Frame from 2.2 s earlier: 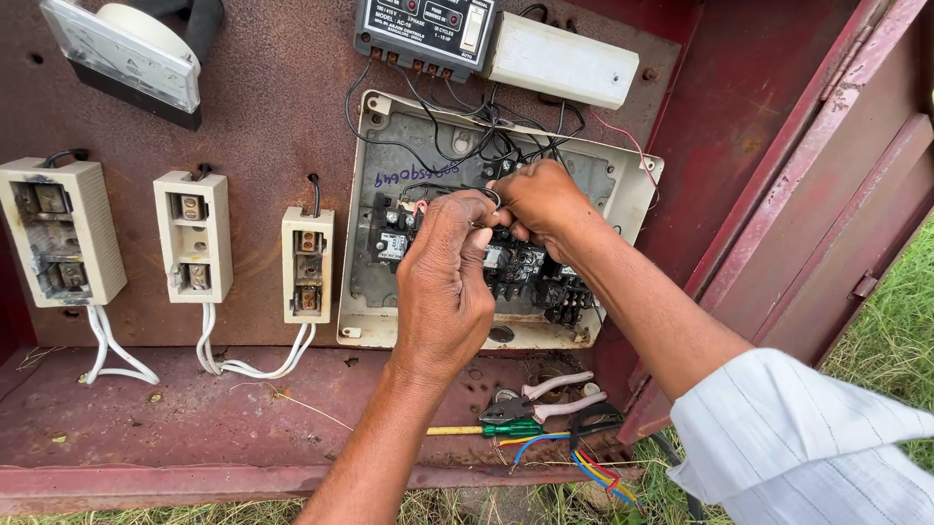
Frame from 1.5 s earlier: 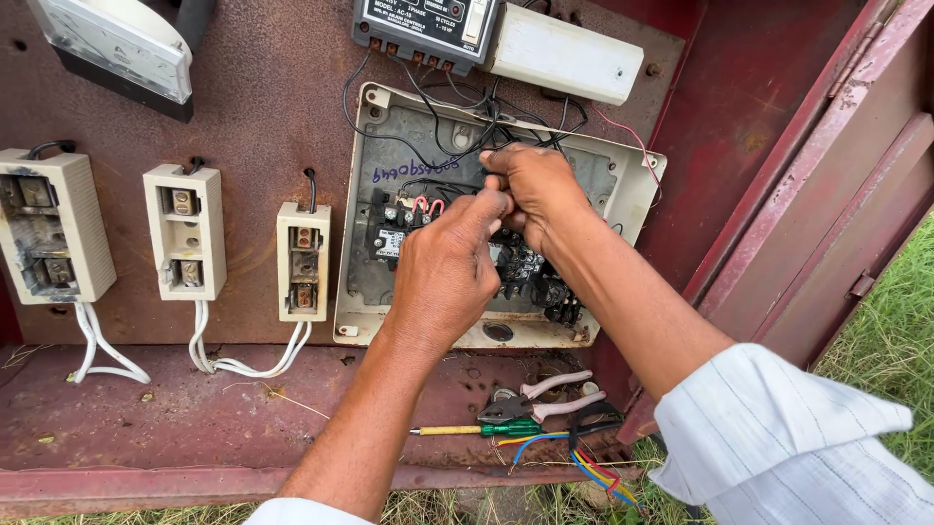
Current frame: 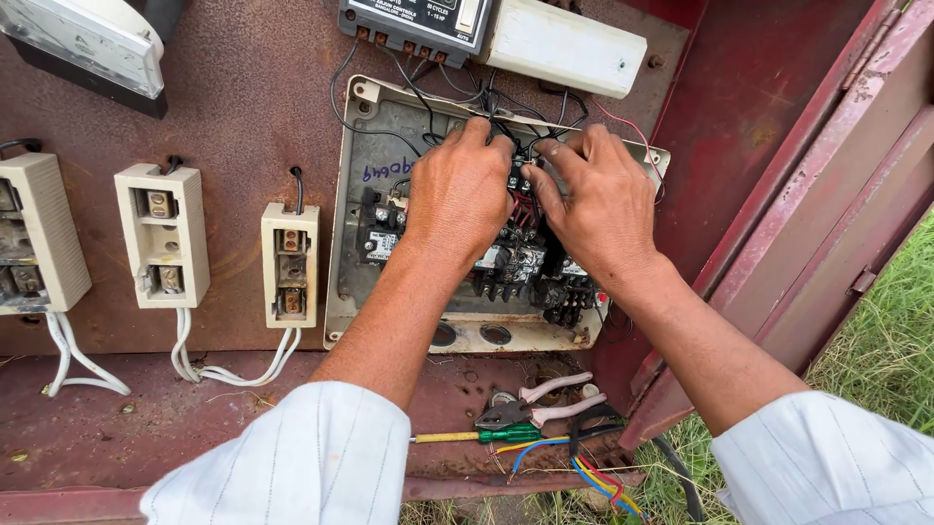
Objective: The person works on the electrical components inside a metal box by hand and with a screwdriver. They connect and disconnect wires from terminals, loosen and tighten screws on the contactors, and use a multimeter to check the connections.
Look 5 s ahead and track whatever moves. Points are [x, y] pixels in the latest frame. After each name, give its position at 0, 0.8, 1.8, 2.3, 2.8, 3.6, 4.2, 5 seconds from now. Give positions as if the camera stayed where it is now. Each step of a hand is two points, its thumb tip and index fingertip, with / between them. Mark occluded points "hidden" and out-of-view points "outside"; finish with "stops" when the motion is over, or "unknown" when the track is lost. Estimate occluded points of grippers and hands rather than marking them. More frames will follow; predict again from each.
green-handled screwdriver with yellow shaft: [479, 435] [479, 435] [461, 392] [568, 239] [650, 246] [639, 223] [655, 212] [666, 201]
left hand: [492, 184]/[497, 159] [503, 147]/[512, 138] [498, 179]/[511, 172] [556, 173]/[521, 173] [532, 169]/[519, 155] [564, 194]/[511, 117] [565, 193]/[519, 133] [513, 180]/[516, 160]
right hand: [529, 173]/[546, 149] [560, 191]/[554, 197] [452, 389]/[463, 379] [560, 249]/[542, 239] [649, 274]/[663, 252] [633, 243]/[636, 211] [660, 163]/[652, 180] [627, 221]/[643, 175]

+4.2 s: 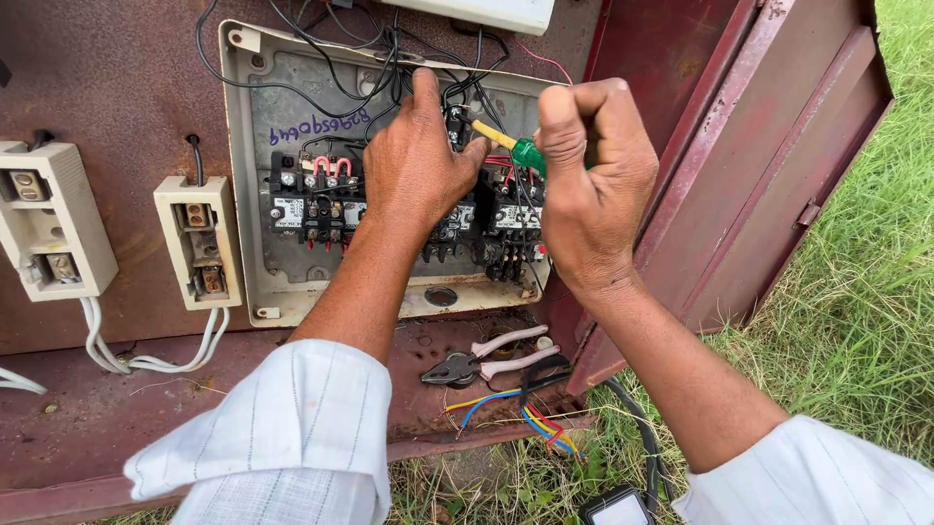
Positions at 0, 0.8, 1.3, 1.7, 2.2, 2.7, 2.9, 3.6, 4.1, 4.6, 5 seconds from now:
green-handled screwdriver with yellow shaft: [520, 149] [522, 135] [503, 124] [490, 109] [503, 109] [505, 116] [512, 120] stops
left hand: [487, 143]/[428, 79] [431, 134]/[433, 111] [424, 136]/[434, 112] [429, 125]/[434, 103] [430, 127]/[437, 108] [420, 134]/[433, 118] [422, 124]/[434, 117] [449, 123]/[439, 100] [444, 124]/[437, 99] [442, 122]/[433, 98] [437, 114]/[435, 98]
right hand: [540, 95]/[545, 116] [518, 165]/[527, 111] [509, 124]/[545, 98] [508, 127]/[522, 90] [524, 124]/[538, 85] [515, 137]/[538, 96] [521, 143]/[552, 108] [545, 150]/[529, 121] [531, 138]/[561, 99] [518, 151]/[552, 98] [532, 137]/[565, 102]

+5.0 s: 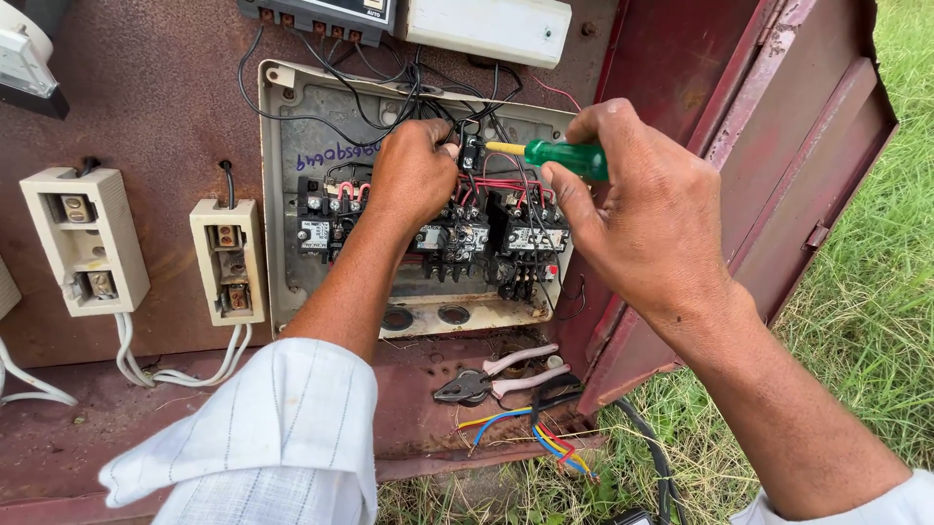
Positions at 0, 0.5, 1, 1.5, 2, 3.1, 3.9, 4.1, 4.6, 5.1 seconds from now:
green-handled screwdriver with yellow shaft: [534, 152] [597, 166] [510, 148] [525, 173] [531, 163] [545, 177] [552, 177] [553, 178] [532, 188] [532, 187]
thin black wire: [452, 122] [455, 124] [466, 138] [465, 128] [470, 128] [486, 125] [498, 123] [500, 121] [490, 120] [489, 122]
left hand: [455, 144]/[453, 130] [438, 160]/[460, 145] [447, 153]/[459, 145] [460, 150]/[457, 159] [456, 142]/[447, 147] [471, 168]/[472, 129] [480, 162]/[478, 149] [473, 165]/[481, 140] [463, 167]/[478, 131] [461, 173]/[479, 130]
right hand: [546, 168]/[577, 137] [610, 79]/[616, 90] [489, 147]/[494, 159] [470, 132]/[485, 149] [486, 123]/[494, 124] [498, 130]/[502, 129] [514, 127]/[515, 131] [513, 119]/[515, 127] [502, 123]/[506, 128] [499, 121]/[498, 126]

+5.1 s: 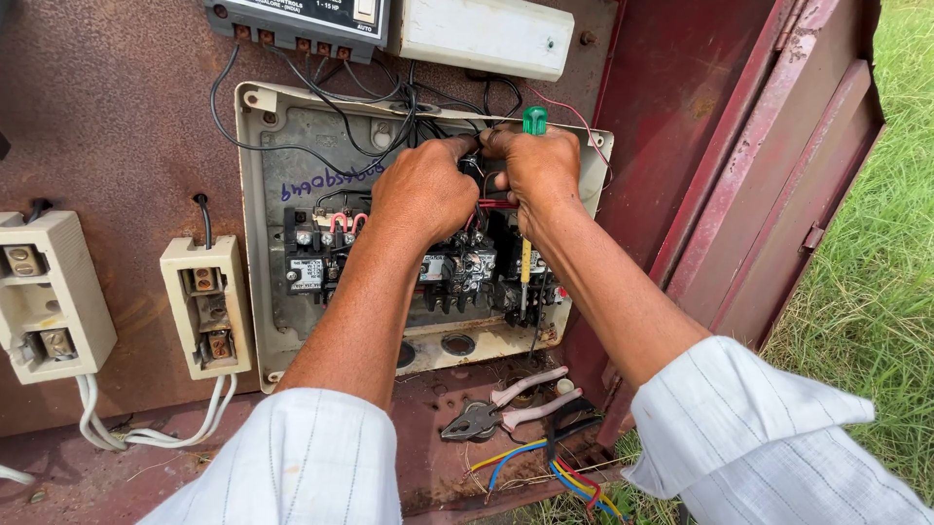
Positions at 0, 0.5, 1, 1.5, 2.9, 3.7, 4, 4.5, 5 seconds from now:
left hand: [452, 193]/[468, 146] [457, 189]/[467, 147] [452, 197]/[465, 146] [451, 199]/[465, 146] [444, 159]/[446, 129] [452, 157]/[450, 141] [451, 158]/[452, 143] stops

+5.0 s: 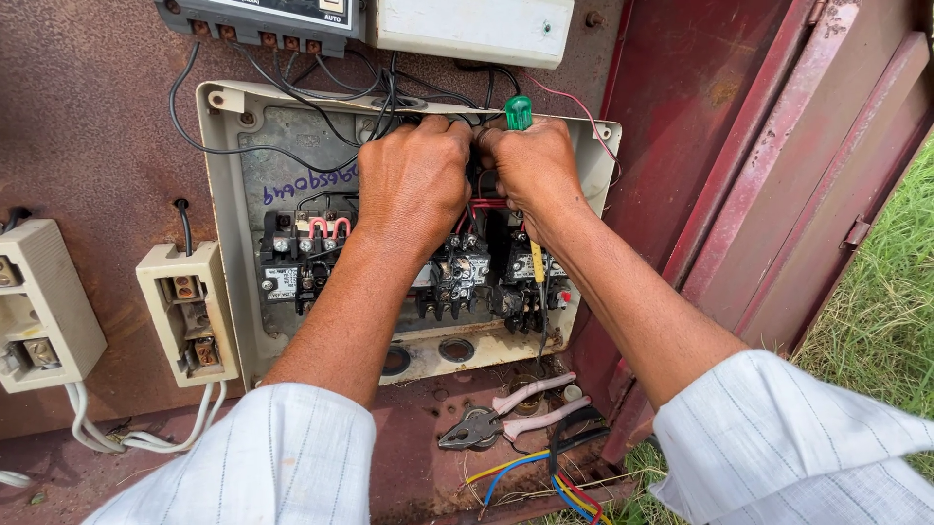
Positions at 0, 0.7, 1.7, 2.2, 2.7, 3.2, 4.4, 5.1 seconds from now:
green-handled screwdriver with yellow shaft: [528, 201] [532, 203] [530, 202] [529, 203] [536, 206] [566, 196] [555, 217] [538, 214]
left hand: [451, 159]/[454, 146] [452, 164]/[462, 141] [454, 175]/[456, 155] [446, 176]/[468, 126] [455, 173]/[483, 128] [450, 183]/[476, 125] [489, 192]/[470, 125] [484, 195]/[471, 126]
right hand: [481, 136]/[488, 158] [483, 136]/[485, 152] [480, 133]/[480, 148] [483, 139]/[489, 158] [489, 144]/[494, 158] [550, 59]/[585, 153] [544, 231]/[615, 209] [516, 241]/[584, 216]

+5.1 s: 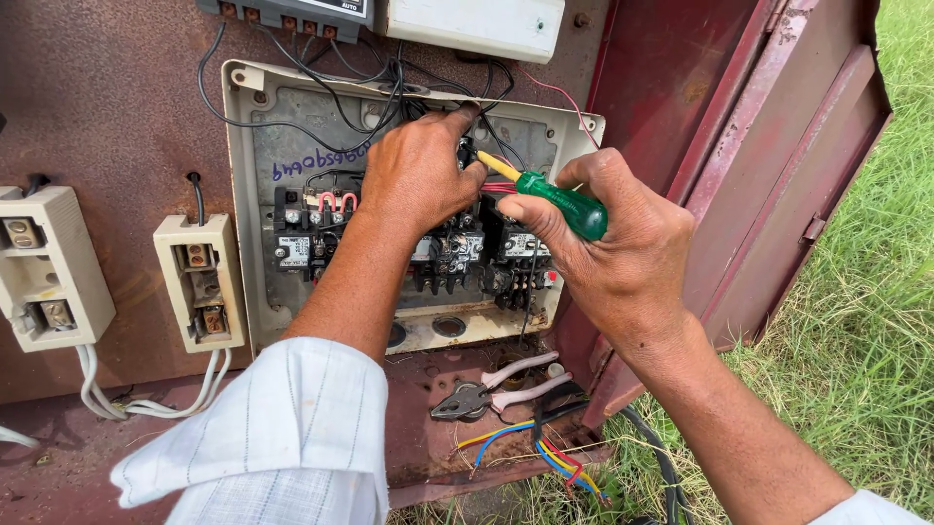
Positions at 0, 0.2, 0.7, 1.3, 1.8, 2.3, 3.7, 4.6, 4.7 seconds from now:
green-handled screwdriver with yellow shaft: [528, 184] [516, 187] [529, 176] [524, 162] [514, 137] [520, 132] [506, 138] [535, 125] [562, 117]
thin black wire: [479, 108] [477, 109] [479, 109] [479, 106] [479, 107] [478, 107] [478, 108] [418, 104] [418, 104]
left hand: [478, 174]/[467, 111] [477, 175]/[467, 111] [482, 172]/[466, 114] [481, 172]/[466, 114] [484, 169]/[466, 114] [483, 171]/[463, 115] [486, 186]/[464, 113] [586, 138]/[563, 140] [589, 143]/[580, 134]
right hand: [509, 207]/[568, 186] [515, 222]/[560, 189] [544, 205]/[569, 175] [537, 189]/[575, 148] [519, 139]/[529, 103] [520, 120]/[563, 82] [520, 156]/[527, 95] [553, 103]/[529, 65] [581, 83]/[556, 39]

